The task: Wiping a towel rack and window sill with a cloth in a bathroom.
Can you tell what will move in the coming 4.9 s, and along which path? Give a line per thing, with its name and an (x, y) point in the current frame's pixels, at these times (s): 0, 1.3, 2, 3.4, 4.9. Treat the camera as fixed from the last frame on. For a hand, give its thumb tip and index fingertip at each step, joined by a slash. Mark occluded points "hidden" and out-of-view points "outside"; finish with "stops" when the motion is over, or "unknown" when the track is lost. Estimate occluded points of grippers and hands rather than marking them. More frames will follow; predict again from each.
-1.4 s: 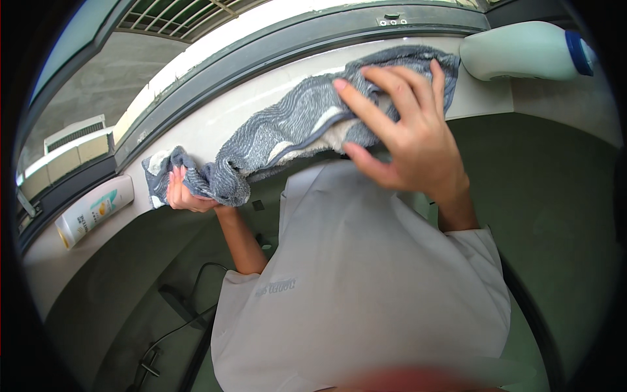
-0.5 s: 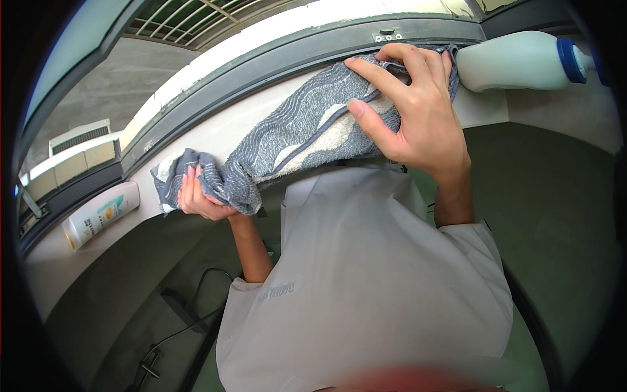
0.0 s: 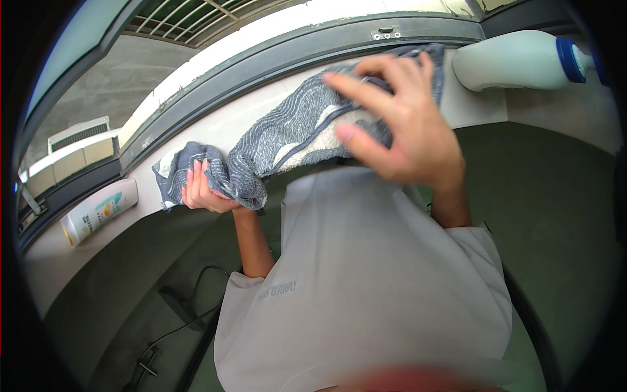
blue-gray towel with white wavy stripes: (292, 132) (279, 155) (262, 154) (254, 150) (255, 146)
left hand: (213, 188)/(204, 164) (216, 178)/(200, 152) (186, 152)/(157, 156) (194, 140)/(151, 129) (187, 127)/(127, 113)
right hand: (342, 133)/(341, 87) (363, 134)/(354, 85) (363, 108)/(359, 68) (374, 92)/(371, 61) (377, 98)/(370, 66)

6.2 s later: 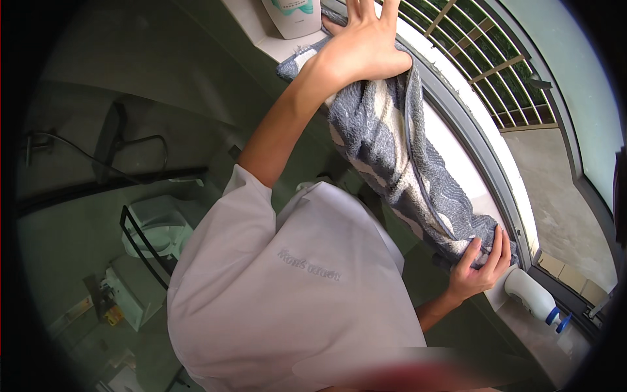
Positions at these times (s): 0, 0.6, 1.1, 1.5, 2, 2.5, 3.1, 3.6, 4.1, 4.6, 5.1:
blue-gray towel with white wavy stripes: (404, 162) (407, 169) (405, 169) (407, 176) (400, 169) (401, 180) (402, 175) (418, 179) (425, 184) (438, 186) (446, 190)
left hand: (393, 55)/outside (394, 75)/(396, 3) (360, 88)/(355, 6) (404, 112)/(440, 47) (358, 94)/(376, 28) (385, 100)/(397, 36) (362, 67)/(360, 51) (370, 107)/(380, 82) (404, 197)/(427, 158) (419, 206)/(453, 167) (428, 187)/(445, 145)

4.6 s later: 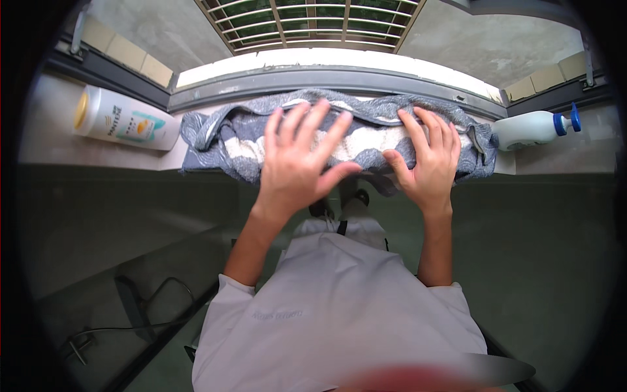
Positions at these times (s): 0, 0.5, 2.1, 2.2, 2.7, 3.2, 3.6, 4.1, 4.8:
blue-gray towel with white wavy stripes: (351, 137) (361, 133) (359, 137) (352, 138) (326, 141) (354, 138) (367, 140) (351, 139) (348, 139)
left hand: (353, 164)/(343, 114) (346, 145)/(324, 107) (295, 140)/(274, 109) (264, 137)/(243, 110) (259, 135)/(241, 109) (256, 137)/(239, 112) (348, 158)/(336, 132) (265, 139)/(248, 113) (247, 141)/(231, 119)
right hand: (381, 152)/(404, 114) (375, 158)/(400, 115) (379, 151)/(390, 118) (377, 150)/(389, 118) (308, 168)/(312, 128) (386, 148)/(394, 116) (386, 145)/(392, 115) (385, 144)/(391, 115) (386, 150)/(387, 119)

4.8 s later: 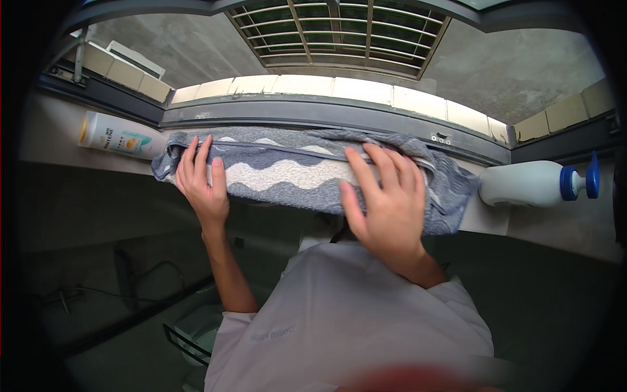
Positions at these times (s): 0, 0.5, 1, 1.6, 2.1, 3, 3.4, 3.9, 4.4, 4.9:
blue-gray towel with white wavy stripes: (309, 171) (322, 180) (306, 173) (271, 173) (298, 167) (302, 167) (282, 175) (309, 170) (337, 181) (305, 171)
left hand: (221, 159)/(211, 136) (287, 181)/(280, 147) (224, 167)/(219, 140) (235, 167)/(228, 140) (251, 166)/(244, 141) unknown
right hand: (341, 190)/(347, 156) (361, 187)/(360, 155) (359, 186)/(360, 156) (288, 188)/(288, 158) (367, 180)/(372, 152) (356, 180)/(364, 152) (279, 188)/(277, 160) (368, 184)/(371, 156) stops

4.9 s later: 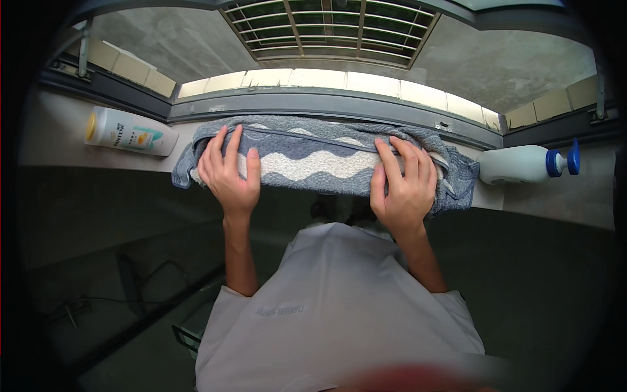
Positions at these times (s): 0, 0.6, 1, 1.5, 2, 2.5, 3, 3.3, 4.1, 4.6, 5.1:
blue-gray towel with white wavy stripes: (321, 160) (307, 164) (327, 159) (350, 168) (321, 158) (308, 162) (337, 160) (360, 166) (322, 159) (329, 159) (345, 160)
left hand: (255, 152)/(240, 128) (254, 151)/(240, 128) (264, 152)/(251, 128) (332, 170)/(326, 139) (247, 153)/(238, 130) (248, 152)/(238, 129) (263, 153)/(252, 129) (341, 174)/(338, 147) (263, 148)/(253, 123) (262, 149)/(251, 124) (312, 160)/(305, 130)
right hand: (380, 168)/(381, 142) (333, 173)/(333, 150) (382, 167)/(384, 143) (382, 167)/(386, 145) (378, 166)/(379, 142) (325, 176)/(325, 149) (381, 169)/(382, 141) (381, 169)/(384, 144) (343, 167)/(344, 139) (383, 167)/(387, 141) (393, 166)/(398, 141)

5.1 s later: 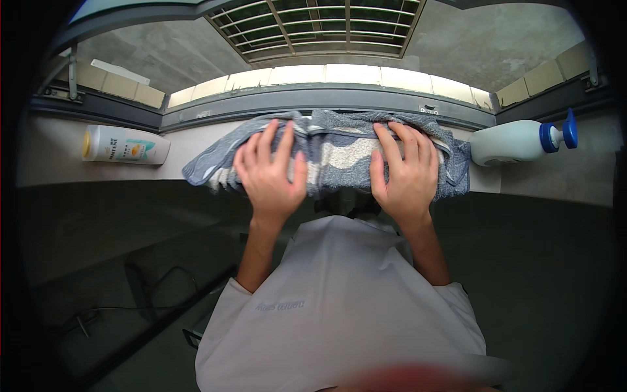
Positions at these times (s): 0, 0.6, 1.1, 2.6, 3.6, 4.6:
blue-gray towel with white wavy stripes: (328, 153) (319, 152) (292, 157) (315, 152) (318, 152) (323, 153)
left hand: (297, 156)/(287, 127) (243, 150)/(233, 126) (241, 147)/(234, 124) unknown
right hand: (378, 154)/(381, 129) (376, 154)/(377, 129) (288, 176)/(280, 149) (375, 155)/(374, 128) (379, 157)/(386, 129) (382, 157)/(383, 130)

